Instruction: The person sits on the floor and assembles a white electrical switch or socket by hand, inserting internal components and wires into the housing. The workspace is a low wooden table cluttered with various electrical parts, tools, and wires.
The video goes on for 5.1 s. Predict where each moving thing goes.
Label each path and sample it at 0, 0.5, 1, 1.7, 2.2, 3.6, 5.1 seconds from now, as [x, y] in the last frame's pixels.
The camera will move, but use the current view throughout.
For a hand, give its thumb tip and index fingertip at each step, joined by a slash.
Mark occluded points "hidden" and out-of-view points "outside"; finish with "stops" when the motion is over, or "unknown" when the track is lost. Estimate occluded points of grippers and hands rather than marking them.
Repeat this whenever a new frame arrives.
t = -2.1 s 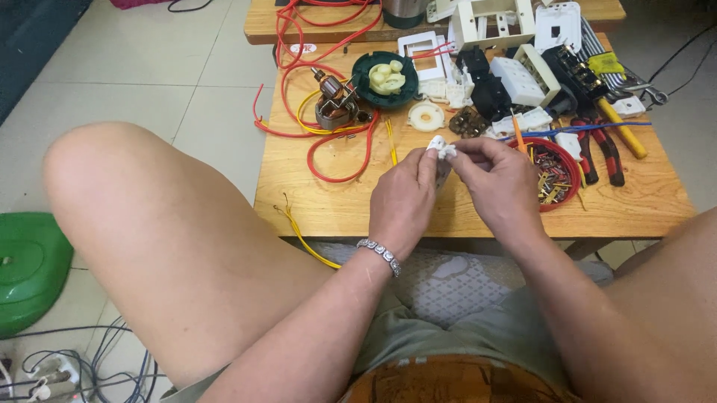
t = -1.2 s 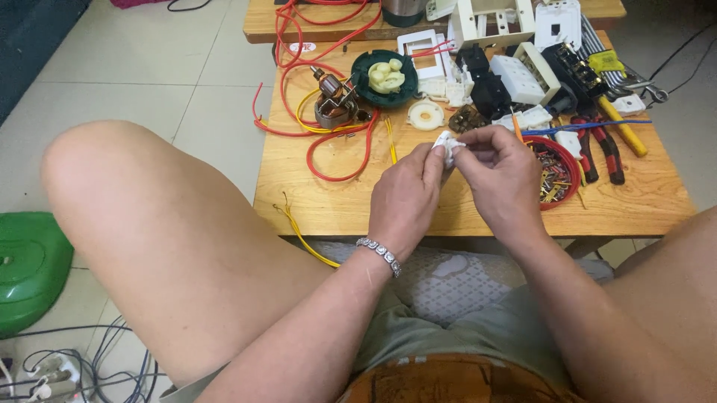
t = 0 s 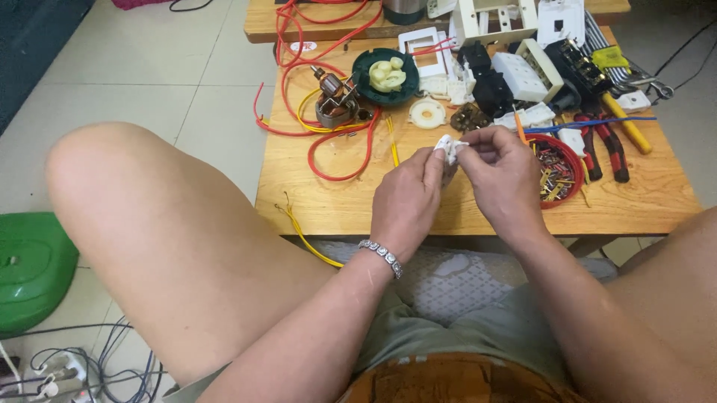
small crumpled white wipe: [457, 148] [457, 148] [455, 149] [459, 145] [457, 146] [450, 146] [471, 121]
left hand: [439, 149]/[442, 158] [437, 150]/[438, 158] [433, 145]/[437, 156] [438, 146]/[441, 158] [438, 147]/[439, 156] [432, 142]/[435, 153] [441, 155]/[433, 133]
right hand: [462, 155]/[464, 145] [467, 154]/[468, 146] [464, 158]/[467, 149] [466, 151]/[463, 142] [467, 148]/[466, 142] [455, 155]/[459, 148] [484, 119]/[478, 103]

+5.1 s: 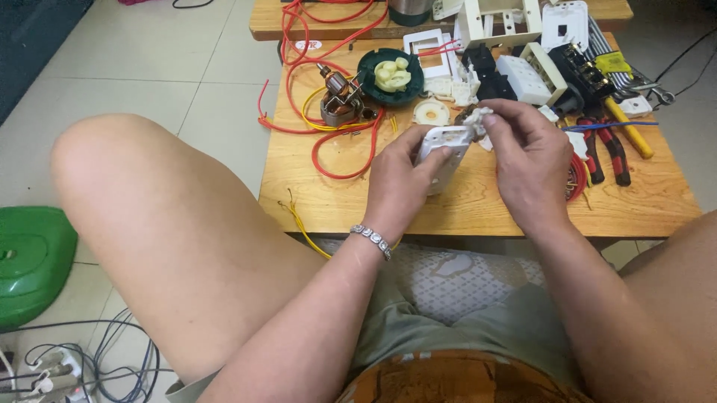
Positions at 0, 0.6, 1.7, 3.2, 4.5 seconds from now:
small crumpled white wipe: [477, 121] [465, 123] [450, 132] [474, 145] [486, 115]
left hand: [446, 154]/[439, 132] [448, 155]/[442, 141] [442, 167]/[425, 142] [430, 166]/[418, 141] [446, 172]/[435, 145]
right hand: [491, 119]/[485, 103] [473, 123]/[472, 117] [455, 126]/[452, 119] [477, 144]/[480, 137] [490, 121]/[489, 112]

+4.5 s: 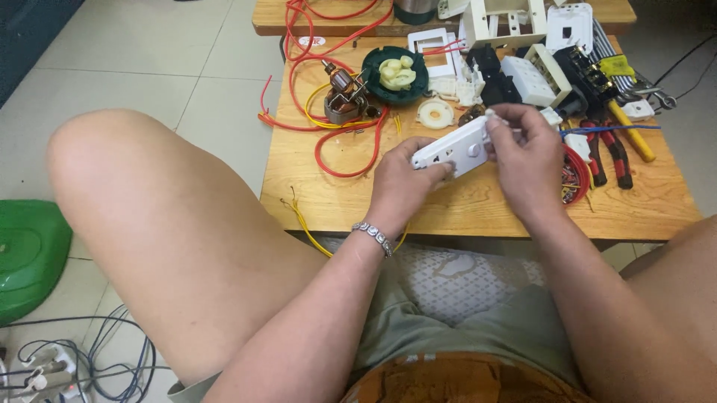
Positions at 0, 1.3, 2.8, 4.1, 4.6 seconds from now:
white switch and socket panel: [456, 149] [440, 158] [444, 152] [444, 169] [439, 159]
small crumpled white wipe: [492, 116] [445, 134] [465, 141] [437, 146] [436, 138]
left hand: [451, 173]/[440, 146] [447, 161]/[445, 136] [447, 159]/[436, 141] [439, 133]/[452, 155] [431, 124]/[438, 149]
right hand: [496, 123]/[494, 114] [446, 138]/[442, 122] [463, 146]/[467, 140] [447, 146]/[448, 142] [444, 146]/[441, 135]

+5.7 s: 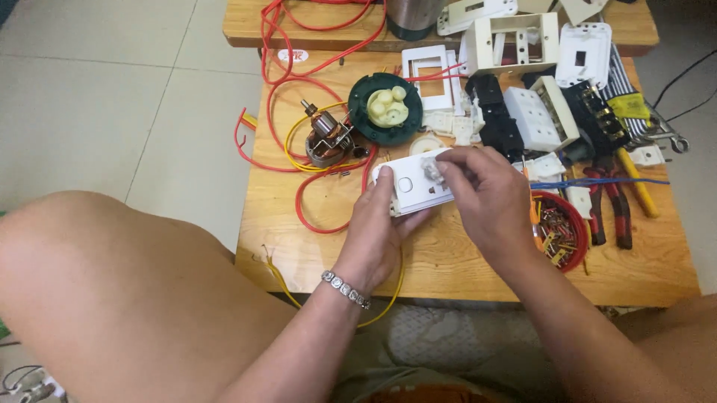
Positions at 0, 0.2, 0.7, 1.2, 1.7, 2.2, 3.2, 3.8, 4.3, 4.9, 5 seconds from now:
white switch and socket panel: [419, 181] [410, 180] [414, 182] [417, 189] [418, 193] [419, 199] [418, 180] [422, 178] [442, 208] [428, 215] [424, 207]
small crumpled white wipe: [440, 169] [417, 187] [410, 196] [418, 196] [413, 192] [432, 182] [451, 154] [460, 142] [430, 155] [404, 166] [432, 157]
left hand: [385, 164]/[402, 173] [378, 162]/[400, 167] [381, 163]/[400, 175] [386, 169]/[406, 181] [389, 175]/[407, 187] [388, 179]/[406, 192] [416, 180]/[404, 182] [412, 178]/[405, 178] [435, 192]/[435, 180] [441, 201]/[435, 192] [431, 194]/[428, 185]
right hand: [443, 167]/[438, 160] [418, 195]/[417, 181] [414, 202]/[413, 196] [419, 199]/[420, 196] [414, 202]/[414, 190] [436, 189]/[435, 179] [455, 157]/[455, 155] [463, 143]/[458, 137] [440, 157]/[431, 154] [417, 175]/[408, 167] [443, 164]/[434, 156]

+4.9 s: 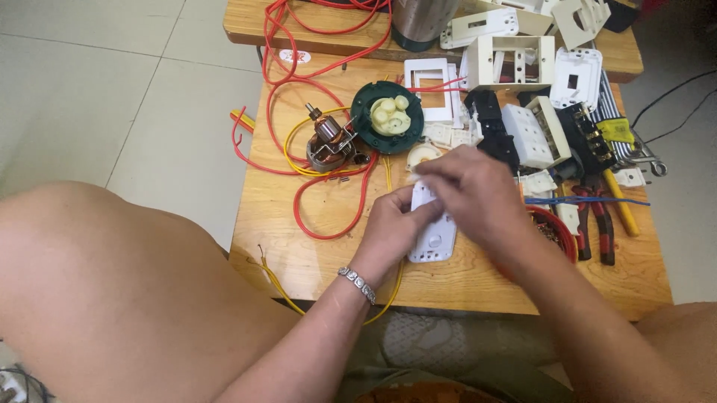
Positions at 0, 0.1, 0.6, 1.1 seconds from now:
small crumpled white wipe: [416, 172] [442, 166] [444, 169] [441, 173]
left hand: [447, 211]/[441, 200] [439, 203]/[435, 193] [430, 198]/[425, 189] [426, 192]/[423, 182]
right hand: [427, 183]/[419, 174] [452, 174]/[445, 166] [455, 177]/[446, 165] [440, 184]/[439, 168]

